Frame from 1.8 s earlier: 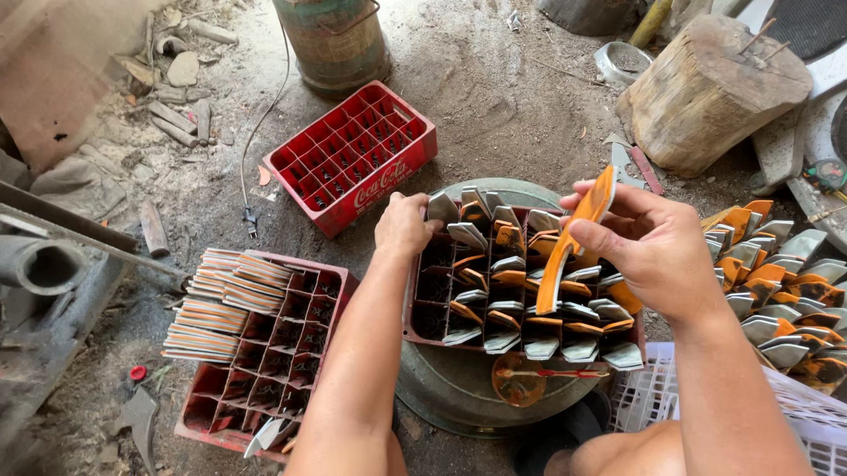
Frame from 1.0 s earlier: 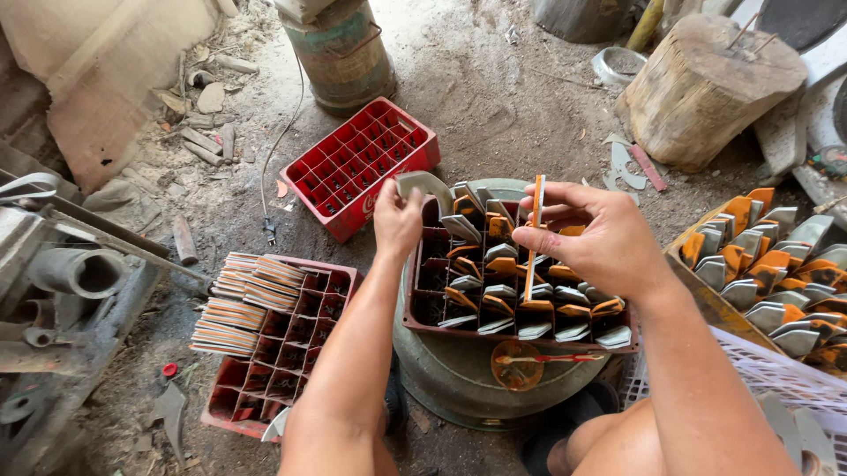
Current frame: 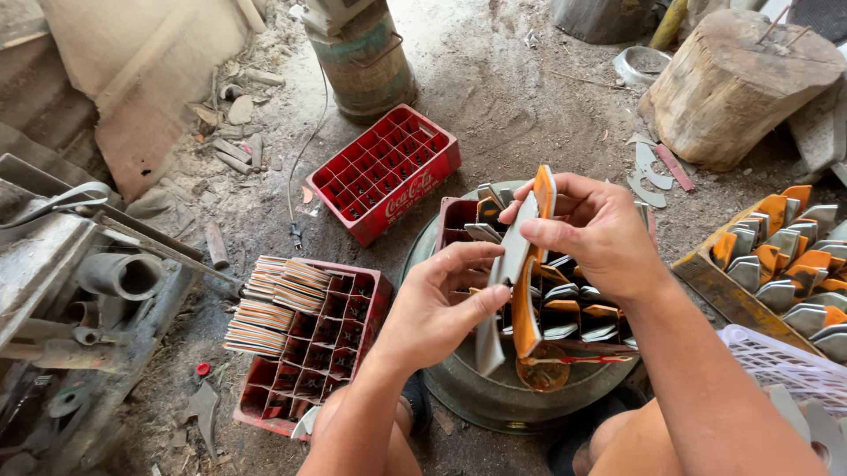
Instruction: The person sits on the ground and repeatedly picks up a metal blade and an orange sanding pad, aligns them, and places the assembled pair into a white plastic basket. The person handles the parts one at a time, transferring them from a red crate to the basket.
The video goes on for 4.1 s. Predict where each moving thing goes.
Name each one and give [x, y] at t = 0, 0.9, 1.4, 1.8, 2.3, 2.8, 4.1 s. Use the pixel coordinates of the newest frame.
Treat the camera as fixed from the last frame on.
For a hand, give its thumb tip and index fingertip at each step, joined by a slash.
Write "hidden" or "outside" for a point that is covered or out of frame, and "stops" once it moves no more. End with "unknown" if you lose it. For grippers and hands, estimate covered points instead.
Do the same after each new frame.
orange and grey curved plate: [532, 264] [525, 266] [523, 268] [521, 272] [522, 266] [526, 259] [513, 273]
left hand: [506, 294]/[505, 255] [509, 275]/[506, 242] [511, 276]/[508, 242] [519, 280]/[510, 250] [511, 282]/[506, 247] [502, 277]/[501, 248] [509, 277]/[512, 259]
right hand: [529, 226]/[520, 198] [522, 228]/[507, 205] [521, 229]/[505, 206] [521, 223]/[514, 169] [522, 229]/[507, 189] [536, 212]/[517, 175] [517, 223]/[502, 176]

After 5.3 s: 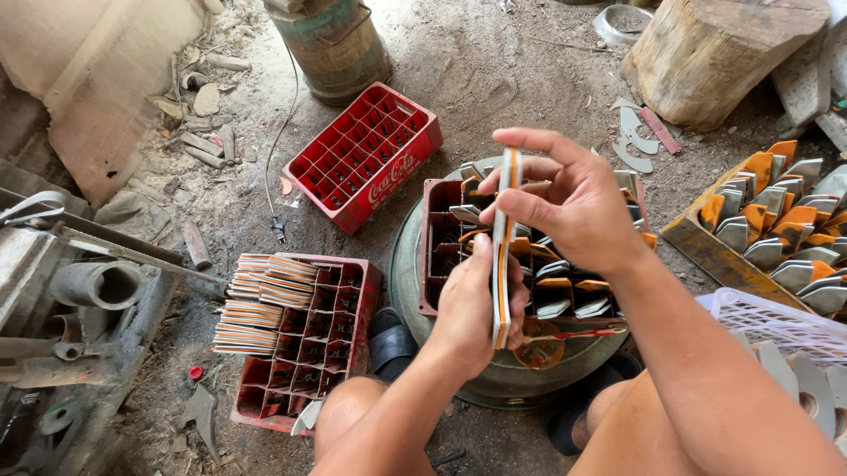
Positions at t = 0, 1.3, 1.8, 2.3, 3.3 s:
orange and grey curved plate: [506, 247] [533, 224] [531, 222] [527, 255] [521, 221]
grey curved plate: [499, 247] [528, 225] [527, 223] [522, 255] [518, 218]
left hand: [479, 236]/[516, 273] [467, 223]/[531, 271] [468, 224]/[526, 258] [520, 243]/[528, 289] [484, 210]/[508, 232]
right hand: [507, 200]/[497, 139] [605, 92]/[542, 188] [589, 101]/[534, 176] [583, 107]/[545, 187] [578, 103]/[531, 162]

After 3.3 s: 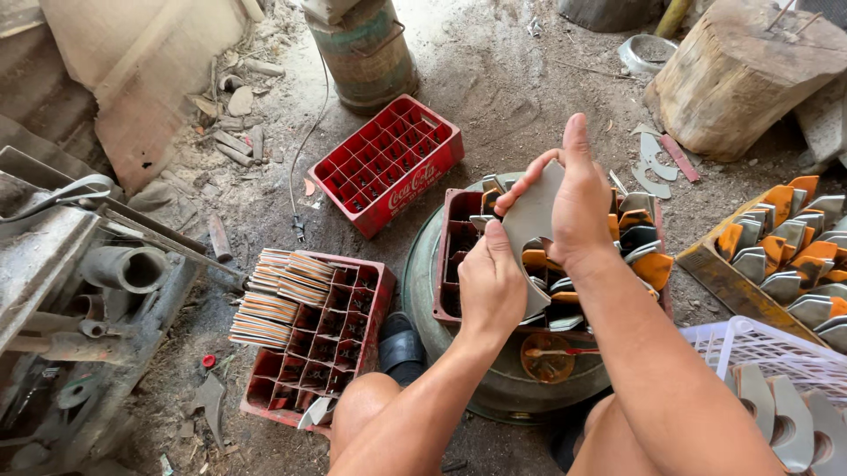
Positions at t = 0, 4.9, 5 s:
orange and grey curved plate: [531, 231] [690, 357] [690, 352]
grey curved plate: [528, 229] [690, 357] [690, 352]
right hand: [587, 122]/[541, 176] [686, 372]/[707, 382] [695, 370]/[712, 382]

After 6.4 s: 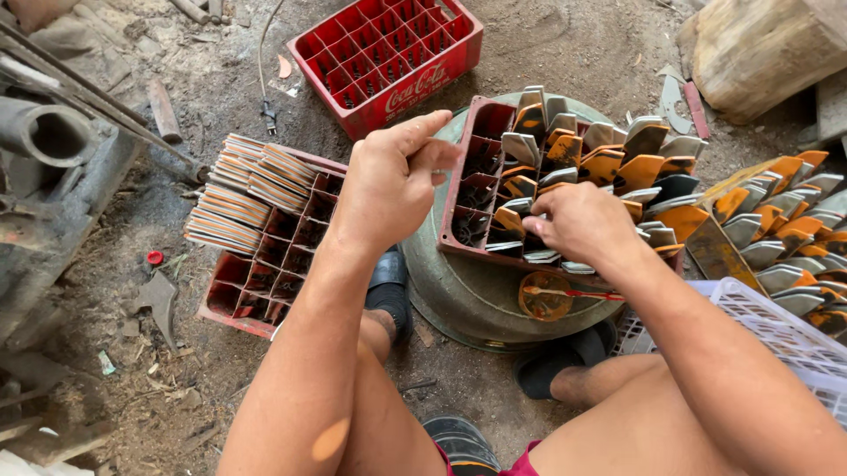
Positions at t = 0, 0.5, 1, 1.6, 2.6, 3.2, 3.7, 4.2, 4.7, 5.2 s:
black and orange curved plate: [511, 222] [516, 224] [529, 165] [499, 140] [511, 145] [485, 125] [497, 160] [544, 163] [576, 182] [578, 186]
grey curved plate: hidden hidden hidden [508, 248] [503, 243] [514, 204] [598, 187] [624, 164] [627, 181] [615, 188]
left hand: [435, 143]/[450, 107] [443, 141]/[440, 105] [452, 147]/[466, 119] [471, 196]/[473, 167] [479, 185]/[472, 145] [474, 165]/[469, 132] [505, 180]/[503, 161] [553, 186]/[549, 165] [569, 209]/[565, 177] [578, 215]/[571, 180]
right hand: [525, 224]/[535, 215] [511, 224]/[520, 224] [547, 149]/[549, 141] [517, 204]/[514, 198] [516, 230]/[491, 221] [534, 190]/[510, 178] [611, 108]/[600, 84] [628, 134]/[629, 70] [620, 157]/[609, 91] [615, 158]/[609, 94]

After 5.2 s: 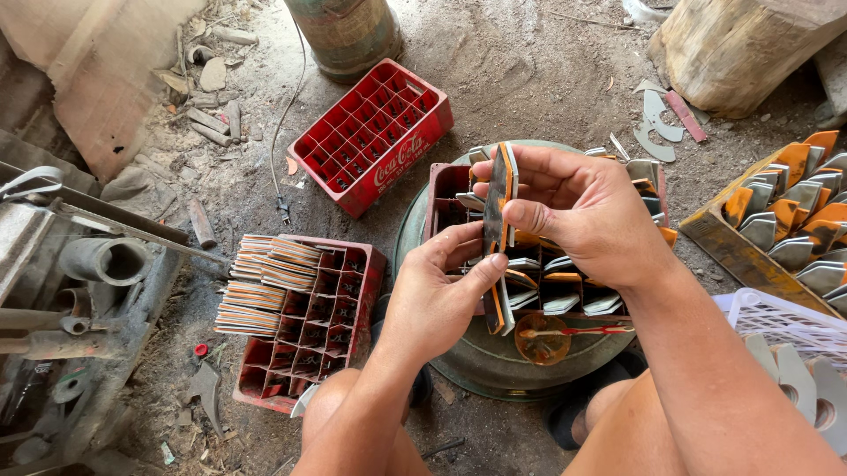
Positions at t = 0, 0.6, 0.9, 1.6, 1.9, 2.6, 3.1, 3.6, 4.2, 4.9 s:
black and orange curved plate: [495, 235] [496, 240] [498, 241] [496, 242] [498, 246] [496, 252] [496, 250] [498, 255] [497, 249] [538, 268]
grey curved plate: [510, 238] [506, 240] [508, 241] [509, 242] [506, 246] [503, 252] [502, 251] [503, 256] [502, 249] [543, 268]
left hand: [502, 260]/[497, 227] [506, 263]/[498, 229] [505, 260]/[500, 232] [493, 251]/[498, 235] [496, 255]/[499, 239] [509, 269]/[510, 254] [511, 259]/[512, 254] [513, 264]/[513, 254] [505, 255]/[502, 242] [522, 254]/[538, 308]
right hand: [507, 211]/[492, 155] [505, 212]/[491, 158] [503, 212]/[489, 157] [510, 206]/[497, 160] [504, 215]/[489, 166] [499, 255]/[490, 141] [501, 247]/[493, 133] [496, 251]/[481, 144] [493, 207]/[474, 167] [592, 108]/[549, 192]

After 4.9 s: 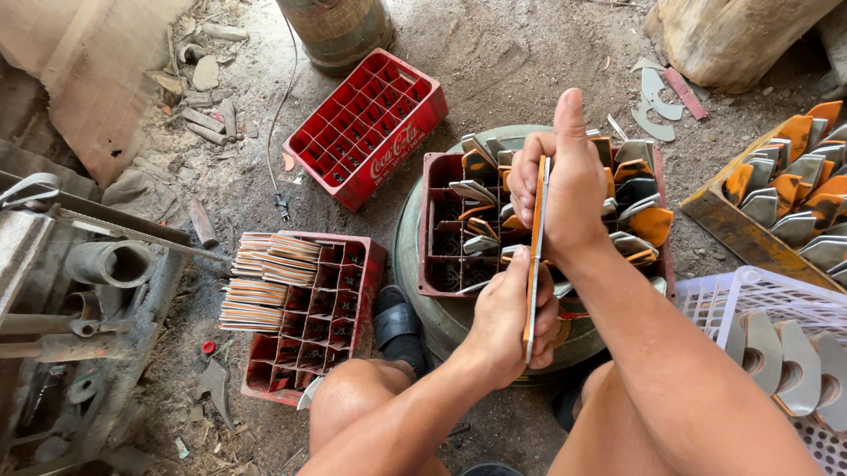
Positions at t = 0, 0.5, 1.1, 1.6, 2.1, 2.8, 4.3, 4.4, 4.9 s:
black and orange curved plate: [537, 258] [547, 256] [313, 180] [339, 194] [419, 189] [478, 218] [509, 234] [507, 235] [500, 245]
grey curved plate: [541, 258] [552, 256] hidden hidden hidden hidden [517, 234] [515, 235] [505, 245]
pale grey curved plate: [476, 287] [476, 287] [478, 287] [471, 252] [505, 233] [437, 202] [451, 228] [469, 237] [483, 246]
left hand: [521, 245]/[539, 299] [516, 251]/[532, 311] [278, 211]/[330, 194] [292, 215]/[347, 214] [376, 213]/[417, 206] [450, 243]/[440, 225] [456, 241]/[457, 217] [475, 246]/[475, 223] [496, 249]/[496, 233]
right hand: [585, 94]/[545, 181] [588, 94]/[555, 193] [493, 291]/[486, 272] [481, 211]/[480, 212] [518, 188]/[511, 165] [538, 155]/[546, 148] [516, 179]/[503, 141] [512, 182]/[499, 145] [496, 197]/[487, 158]

